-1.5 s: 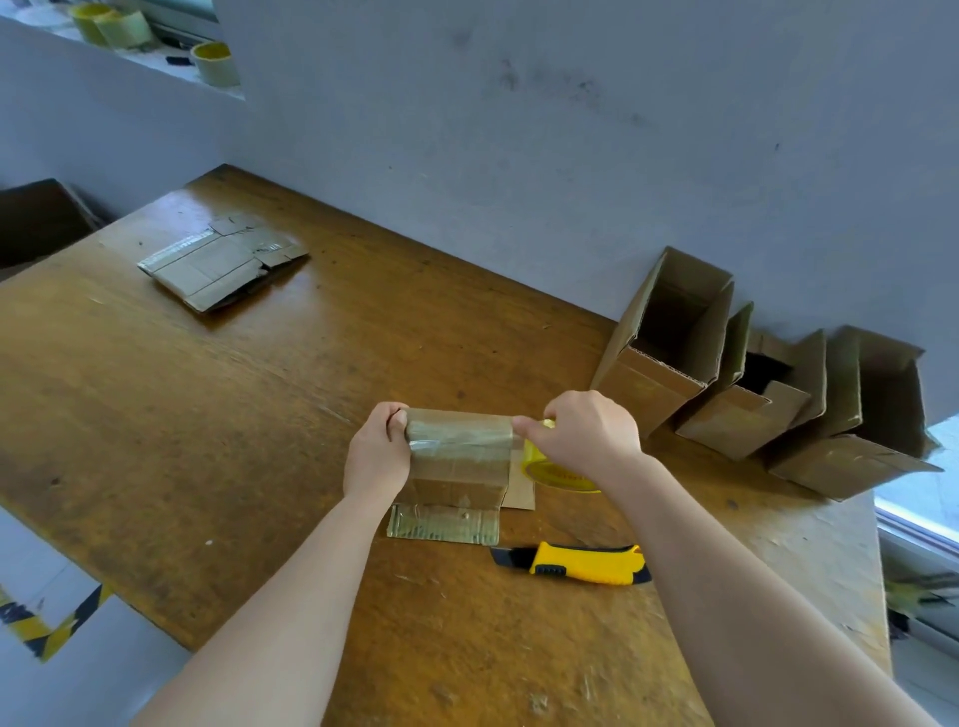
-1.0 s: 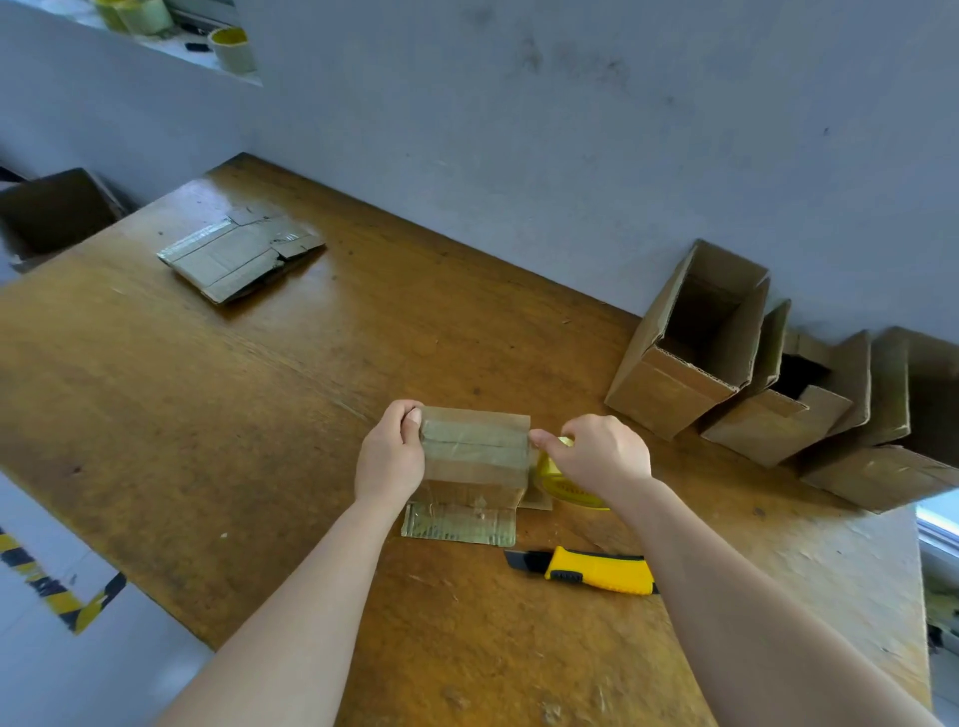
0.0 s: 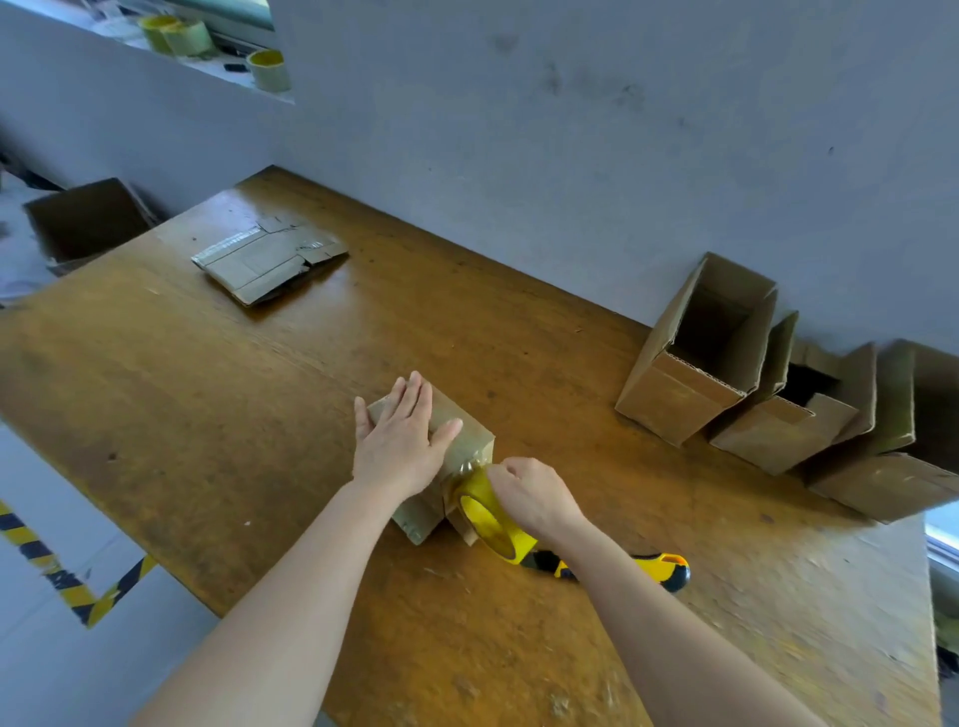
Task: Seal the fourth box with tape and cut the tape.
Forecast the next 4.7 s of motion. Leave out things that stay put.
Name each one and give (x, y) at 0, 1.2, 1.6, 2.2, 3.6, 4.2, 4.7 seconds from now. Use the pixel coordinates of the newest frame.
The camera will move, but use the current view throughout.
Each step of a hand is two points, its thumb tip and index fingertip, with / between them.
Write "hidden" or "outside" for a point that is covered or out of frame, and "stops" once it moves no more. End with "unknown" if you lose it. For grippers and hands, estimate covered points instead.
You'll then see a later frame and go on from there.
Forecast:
small cardboard box: (435, 454) (420, 437) (424, 430) (423, 428) (423, 428) (423, 428) (418, 417)
yellow tape roll: (496, 516) (483, 535) (469, 533) (470, 545) (442, 537) (429, 543) (430, 544)
yellow and black utility knife: (614, 568) (614, 568) (614, 568) (614, 568) (529, 490) (549, 542) (506, 543)
left hand: (448, 413)/(424, 376) (458, 465)/(448, 392) (444, 470)/(435, 414) (446, 494)/(450, 495) (429, 485)/(422, 480) (432, 490)/(424, 487) (429, 482)/(422, 476)
right hand: (491, 467)/(501, 497) (446, 500)/(457, 515) (441, 523)/(450, 512) (472, 517)/(470, 514) (462, 474)/(475, 473) (505, 533)/(513, 508) (420, 476)/(413, 413)

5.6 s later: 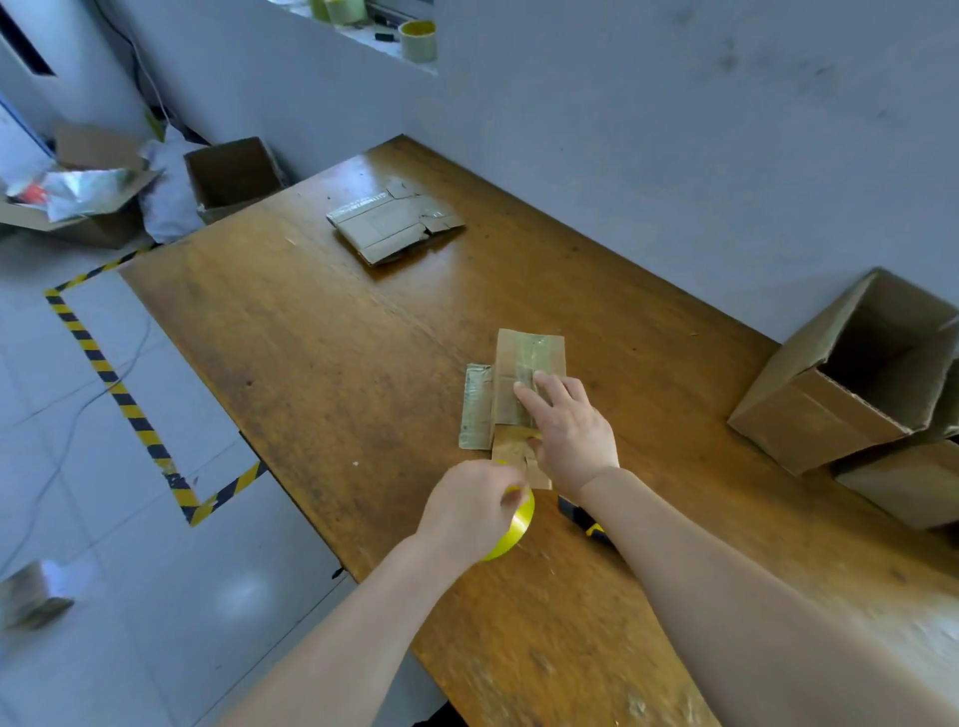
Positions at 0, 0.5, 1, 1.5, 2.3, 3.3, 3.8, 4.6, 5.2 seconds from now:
small cardboard box: (521, 397) (522, 401) (525, 399) (522, 399) (527, 368) (574, 413) (647, 361) (735, 328) (735, 331)
left hand: (526, 481)/(528, 479) (533, 567)/(552, 522) (511, 445)/(497, 380) (506, 441)/(500, 374) (519, 406)/(481, 353) (547, 426)/(538, 408) (620, 349)/(617, 341) (717, 307)/(718, 297) (624, 282)/(635, 253)
right hand: (536, 434)/(519, 382) (536, 435)/(518, 378) (538, 440)/(532, 389) (535, 448)/(532, 394) (583, 391)/(572, 408) (618, 430)/(640, 401) (688, 381)/(701, 361) (761, 347)/(782, 325) (737, 344)/(770, 318)

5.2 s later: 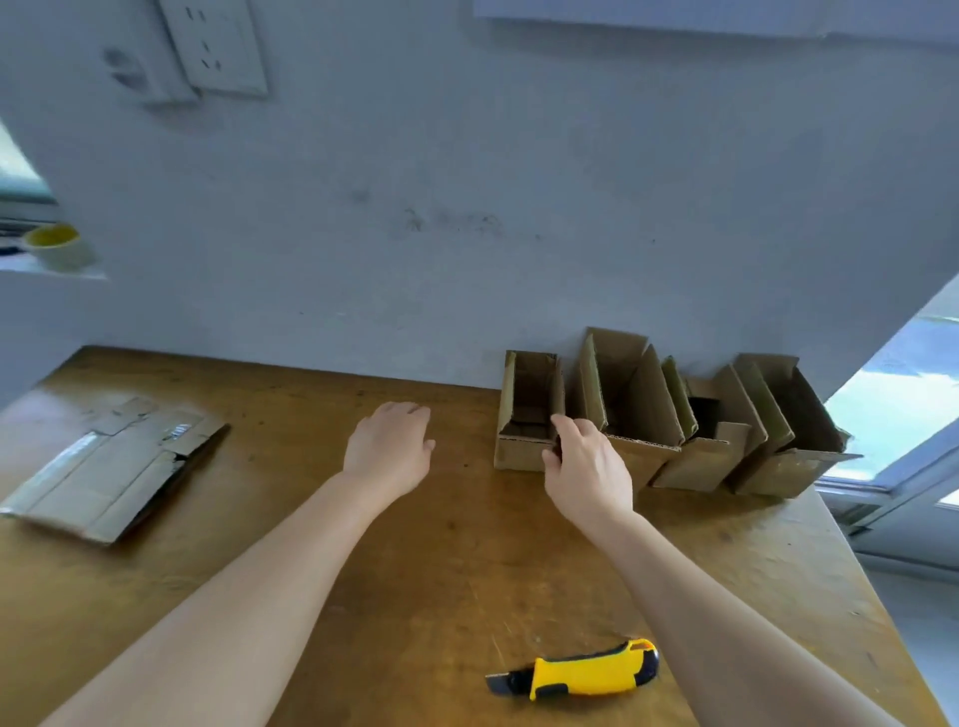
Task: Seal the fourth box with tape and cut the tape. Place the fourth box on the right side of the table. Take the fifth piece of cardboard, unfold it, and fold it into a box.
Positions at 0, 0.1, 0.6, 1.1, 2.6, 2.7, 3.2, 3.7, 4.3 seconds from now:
foldable brown cardboard box: (117, 469) (117, 469) (117, 469) (117, 469) (128, 487) (124, 501) (160, 566) (246, 648) (456, 668)
left hand: (432, 433)/(426, 399) (409, 446)/(400, 409) (204, 571)/(207, 542) outside (45, 508)/(50, 511) (38, 523)/(48, 513) (64, 632)/(57, 619) outside/(114, 717) outside
right hand: (549, 445)/(557, 410) (540, 453)/(545, 415) (394, 523)/(395, 476) (130, 608)/(151, 555) (118, 508)/(159, 485) (125, 514)/(160, 485) (189, 586)/(224, 537) (284, 713)/(324, 644) (570, 712)/(560, 678)

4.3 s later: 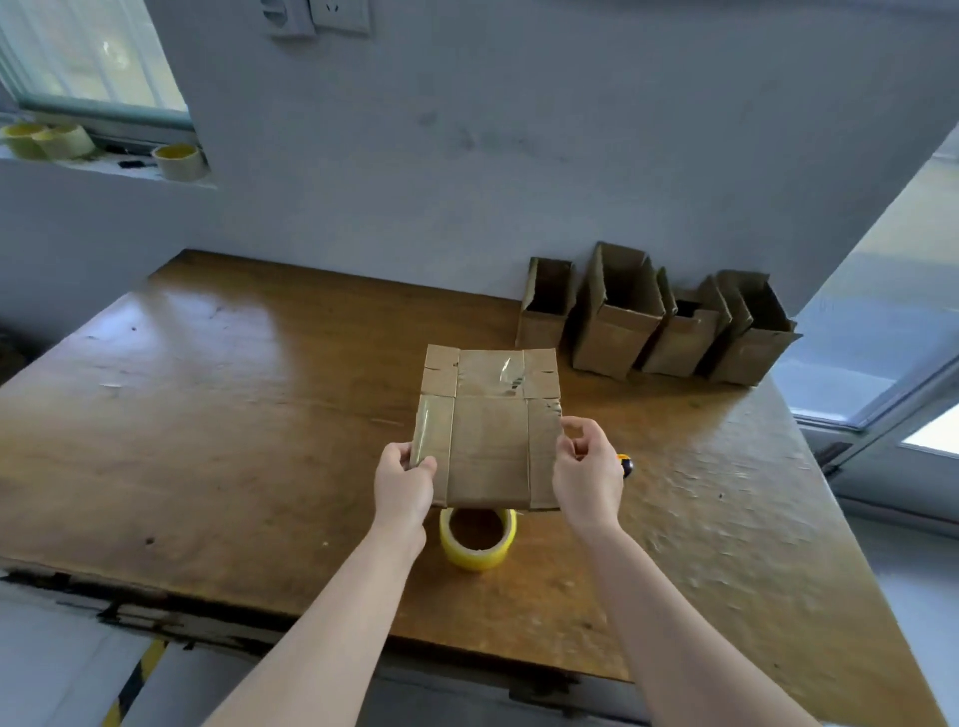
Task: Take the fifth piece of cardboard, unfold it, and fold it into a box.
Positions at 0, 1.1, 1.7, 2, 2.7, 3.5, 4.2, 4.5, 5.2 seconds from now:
foldable brown cardboard box: (489, 429) (620, 372) (597, 374) (556, 378) (538, 374) (545, 375) (537, 387) stops
yellow tape roll: (478, 534) (478, 534) (478, 534) (478, 534) (478, 534) (478, 534) (478, 534) (478, 534) (490, 510)
left hand: (426, 460)/(421, 445) (635, 388)/(594, 379) (537, 373)/(544, 394) (517, 344)/(518, 361) (497, 360)/(491, 368) (524, 368)/(504, 347) (515, 390)/(493, 347) (511, 387)/(498, 370) (472, 480)/(484, 483)
right hand: (565, 434)/(559, 419) (621, 384)/(611, 379) (605, 383)/(631, 334) (602, 360)/(589, 341) (558, 390)/(550, 367) (563, 377)/(557, 381) (549, 385)/(561, 327) (547, 385)/(537, 377) (552, 387)/(539, 375)

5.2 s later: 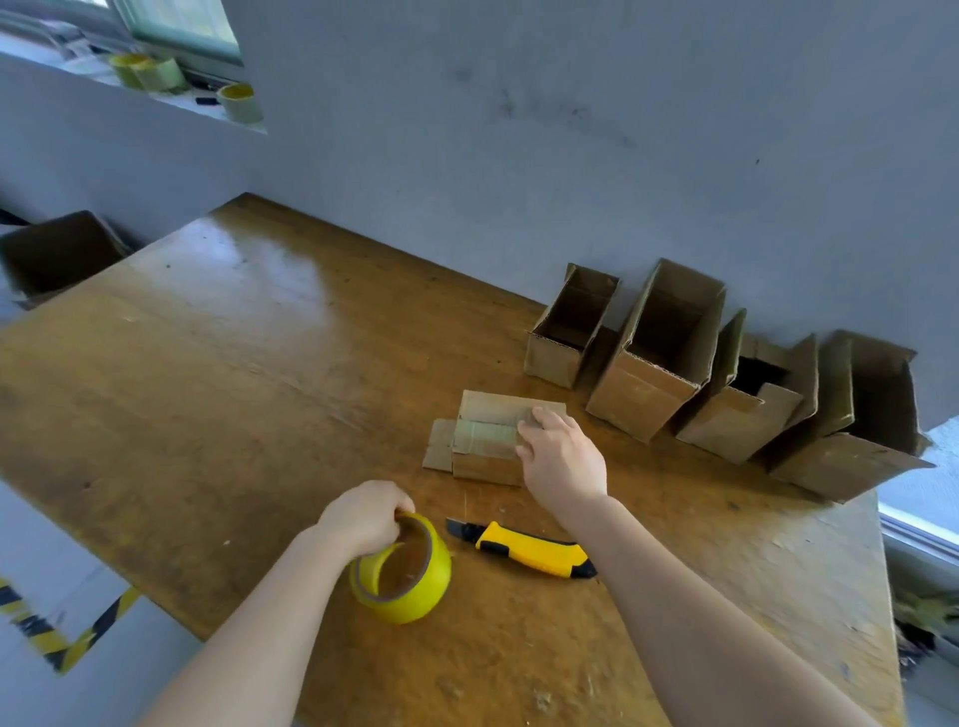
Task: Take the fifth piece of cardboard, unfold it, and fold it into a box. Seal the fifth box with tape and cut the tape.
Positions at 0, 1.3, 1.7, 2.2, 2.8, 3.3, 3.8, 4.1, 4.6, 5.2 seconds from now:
foldable brown cardboard box: (499, 438) (512, 449) (511, 445) (511, 445) (511, 445) (511, 445) (508, 444) (510, 439) (521, 439) (522, 434)
yellow tape roll: (400, 568) (516, 402) (506, 403) (526, 408) (535, 410) (531, 408) (531, 409) (532, 408) (533, 409) (559, 410)
left hand: (396, 523)/(412, 530) (467, 364)/(494, 395) (466, 381)/(469, 398) (450, 392)/(457, 403) (433, 406)/(440, 415) (436, 407)/(443, 419) (448, 431)/(429, 443) (450, 399)/(465, 403) (464, 388)/(483, 399) (465, 389)/(484, 400)
right hand: (523, 441)/(517, 420) (501, 375)/(508, 393) (485, 380)/(507, 399) (485, 383)/(518, 388) (500, 375)/(531, 396) (495, 376)/(527, 394) (495, 377)/(526, 394) (495, 375)/(526, 394) (495, 372)/(528, 401) (527, 367)/(551, 395)

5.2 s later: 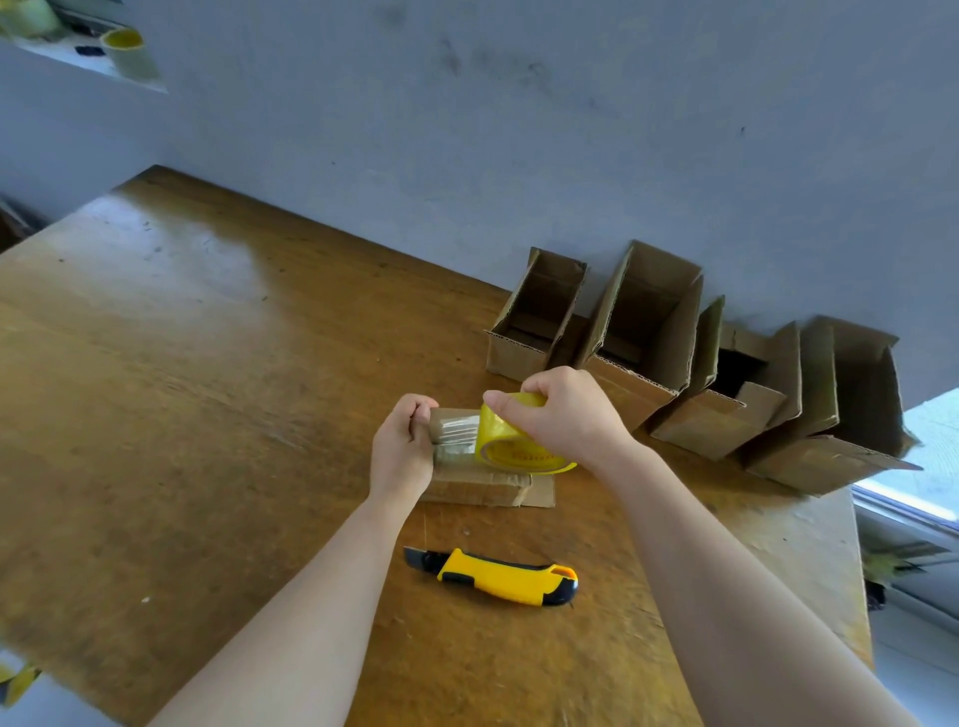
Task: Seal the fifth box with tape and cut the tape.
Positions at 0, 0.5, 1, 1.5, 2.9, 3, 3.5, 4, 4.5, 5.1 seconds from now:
foldable brown cardboard box: (482, 460) (484, 457) (479, 455) (472, 457) (366, 440) (366, 441) (359, 437) stops
yellow tape roll: (523, 435) (571, 459) (568, 467) (569, 469) (420, 574) (421, 566) (411, 548) (416, 550) (418, 547) (386, 565)
yellow and black utility knife: (496, 577) (496, 577) (496, 577) (496, 577) (496, 577) (496, 577) (496, 577) (496, 577) (502, 593) (483, 491)
left hand: (418, 403)/(441, 414) (421, 405)/(436, 412) (455, 414)/(440, 409) (521, 475)/(494, 424) (399, 460)/(374, 381) (395, 467)/(374, 380) (390, 464)/(382, 399) (371, 495)/(380, 512) (390, 508)/(384, 502) (378, 506)/(381, 510)
right hand: (485, 384)/(515, 411) (519, 408)/(559, 429) (520, 420)/(553, 433) (522, 421)/(557, 439) (392, 509)/(400, 527) (391, 503)/(408, 522) (374, 505)/(383, 509) (385, 526)/(384, 524) (500, 614)/(483, 564) (456, 485)/(457, 460)

